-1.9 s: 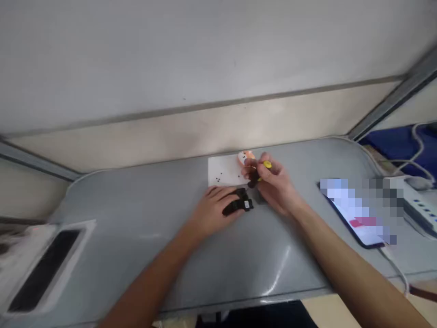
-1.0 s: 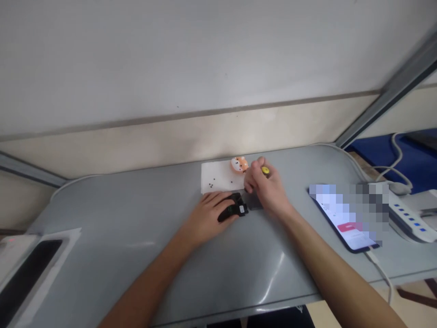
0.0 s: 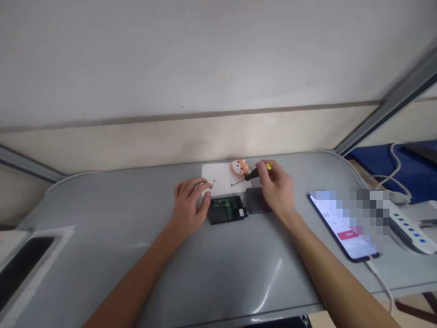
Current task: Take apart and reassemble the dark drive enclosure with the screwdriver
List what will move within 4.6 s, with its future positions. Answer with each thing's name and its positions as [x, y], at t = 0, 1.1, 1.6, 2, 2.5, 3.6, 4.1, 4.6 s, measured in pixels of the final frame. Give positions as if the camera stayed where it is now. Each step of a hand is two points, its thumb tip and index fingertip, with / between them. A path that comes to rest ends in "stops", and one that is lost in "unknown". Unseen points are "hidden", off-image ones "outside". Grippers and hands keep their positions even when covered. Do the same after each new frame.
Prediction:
black and yellow screwdriver: [249, 177] [244, 183] [242, 183] [240, 185] [237, 189] [220, 185] [223, 186] [222, 188]
tiny black screw: [231, 186] [215, 197] [213, 195] [214, 196] hidden hidden hidden hidden
left hand: [206, 193]/[213, 188] [215, 197]/[217, 197] [214, 196]/[215, 196] [214, 197]/[216, 197] [211, 196]/[211, 204] [215, 200]/[215, 207] stops
right hand: [259, 164]/[256, 168] [263, 165]/[254, 173] [263, 167]/[255, 173] [259, 169]/[252, 175] [250, 174]/[245, 179] [214, 159]/[222, 173] [223, 163]/[218, 173] [219, 166]/[229, 175]

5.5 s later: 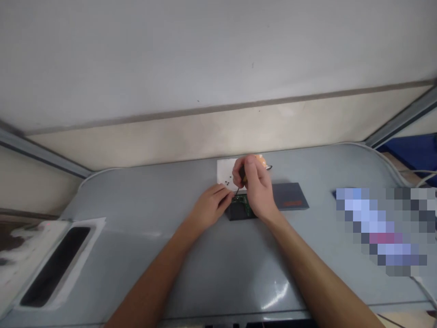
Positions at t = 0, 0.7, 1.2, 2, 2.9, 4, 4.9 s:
black and yellow screwdriver: [242, 179] [247, 181] [243, 179] [242, 181] [251, 181] [246, 177] [248, 179]
right hand: [249, 156]/[237, 173] [250, 156]/[246, 167] [254, 154]/[236, 166] [249, 156]/[233, 163] [253, 155]/[254, 168] [259, 149]/[245, 162] [250, 156]/[257, 165]

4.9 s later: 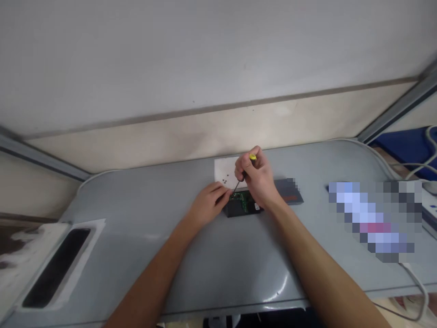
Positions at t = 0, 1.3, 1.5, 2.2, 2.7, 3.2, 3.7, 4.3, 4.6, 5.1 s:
black and yellow screwdriver: [243, 176] [245, 177] [243, 180] [245, 176] [245, 174] [243, 177] [241, 177] [290, 176] [296, 198] [296, 215]
enclosure base with green circuit board: [243, 203] [243, 203] [243, 203] [243, 203] [243, 203] [243, 203] [243, 203] [240, 204] [242, 204] [251, 210]
dark gray vented enclosure cover: [286, 192] [286, 192] [286, 192] [286, 192] [286, 192] [286, 192] [286, 192] [286, 192] [279, 193] [276, 207]
left hand: [231, 193]/[232, 197] [230, 192]/[231, 197] [230, 192]/[231, 197] [230, 192]/[231, 197] [231, 193]/[232, 197] [231, 193]/[232, 197] [231, 196]/[232, 198] [237, 218]/[237, 189] [232, 220]/[243, 196] [247, 227]/[249, 193]
right hand: [244, 153]/[252, 162] [243, 154]/[251, 163] [251, 148]/[249, 162] [245, 149]/[249, 168] [243, 151]/[250, 163] [242, 154]/[244, 165] [238, 159]/[239, 161] [276, 187]/[269, 172] [290, 204]/[275, 188] [288, 218]/[272, 201]

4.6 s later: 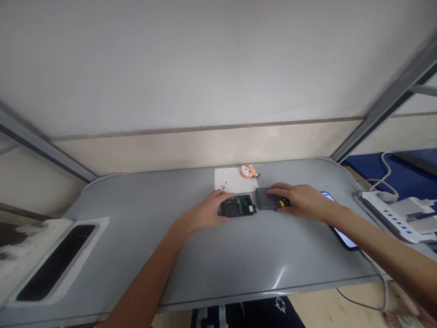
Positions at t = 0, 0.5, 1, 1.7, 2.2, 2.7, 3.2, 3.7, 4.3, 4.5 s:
black and yellow screwdriver: [284, 202] [284, 216] [267, 214] [255, 177] [247, 179] [259, 176] [260, 187] stops
enclosure base with green circuit board: [238, 206] [246, 212] [237, 211] hidden hidden [247, 204] stops
dark gray vented enclosure cover: [270, 199] [267, 209] [252, 210] [250, 208] [248, 202] [247, 198] stops
left hand: [230, 220]/[240, 198] [242, 226]/[244, 197] [243, 226]/[245, 191] [240, 221]/[243, 204] [234, 207]/[238, 202] [238, 209]/[234, 199] [237, 206]/[236, 194] [237, 206]/[236, 199] stops
right hand: [280, 208]/[267, 194] [277, 219]/[265, 204] [262, 220]/[250, 207] [274, 166]/[261, 175] [258, 171]/[250, 178] [278, 163]/[265, 173] [274, 165]/[264, 181] stops

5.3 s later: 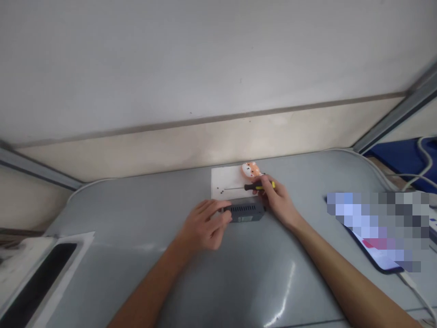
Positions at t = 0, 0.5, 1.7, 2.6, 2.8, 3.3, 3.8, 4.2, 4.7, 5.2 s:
black and yellow screwdriver: [249, 187] [253, 184] [274, 189] [274, 189] [274, 188] [254, 181] [246, 190] [263, 179] [269, 175] [275, 173]
dark gray vented enclosure cover: [242, 210] [235, 211] [241, 208] [241, 209] [241, 207] [247, 216] [246, 217] [244, 211] [245, 218] [248, 223]
left hand: [224, 217]/[231, 219] [225, 215]/[231, 210] [240, 213]/[245, 212] [239, 212]/[246, 210] [238, 212]/[246, 211] [242, 221]/[256, 218] [243, 228]/[257, 221] [237, 218]/[240, 206] [236, 230]/[242, 208] [232, 238]/[243, 212]
right hand: [262, 177]/[253, 185] [268, 173]/[256, 181] [285, 165]/[279, 180] [286, 164]/[279, 180] [286, 164]/[279, 180] [267, 172]/[258, 179] [256, 180]/[250, 187] [282, 165]/[269, 175] [290, 162]/[278, 171] [296, 160]/[282, 169]

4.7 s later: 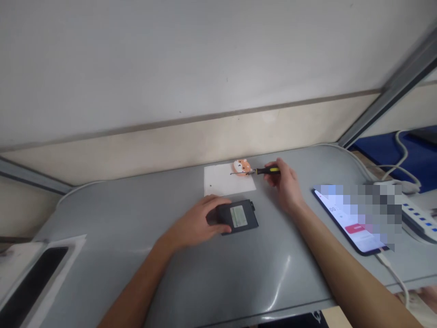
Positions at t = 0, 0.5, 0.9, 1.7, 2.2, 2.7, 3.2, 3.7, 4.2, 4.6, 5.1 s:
black and yellow screwdriver: [259, 171] [264, 169] [265, 175] [249, 187] [250, 186] [250, 187] [240, 182] [233, 186] [267, 183] [266, 187] [266, 188]
enclosure base with green circuit board: [238, 217] [240, 217] [237, 205] hidden hidden hidden hidden hidden hidden hidden hidden
dark gray vented enclosure cover: [236, 213] [239, 217] [239, 213] [235, 206] [234, 206] [235, 206] [233, 209] [226, 213] stops
tiny black screw: [210, 186] [210, 186] [210, 186] [210, 186] [210, 186] [210, 186] [210, 186] [211, 187] [237, 194] [239, 205] hidden
left hand: [229, 226]/[233, 204] [225, 233]/[234, 207] [222, 215]/[228, 206] [209, 204]/[217, 197] [216, 210]/[220, 200] [220, 212]/[221, 204] [222, 215]/[223, 213] [210, 216]/[216, 213] [230, 220]/[235, 207] [233, 218]/[233, 202] [233, 217]/[235, 205]
right hand: [278, 158]/[267, 167] [283, 156]/[270, 165] [282, 158]/[274, 168] [260, 168]/[253, 182] [263, 166]/[254, 181] [262, 167]/[255, 181] [252, 171]/[245, 180] [242, 182]/[237, 184] [279, 167]/[276, 174] [276, 170]/[273, 178] [276, 170]/[272, 178]

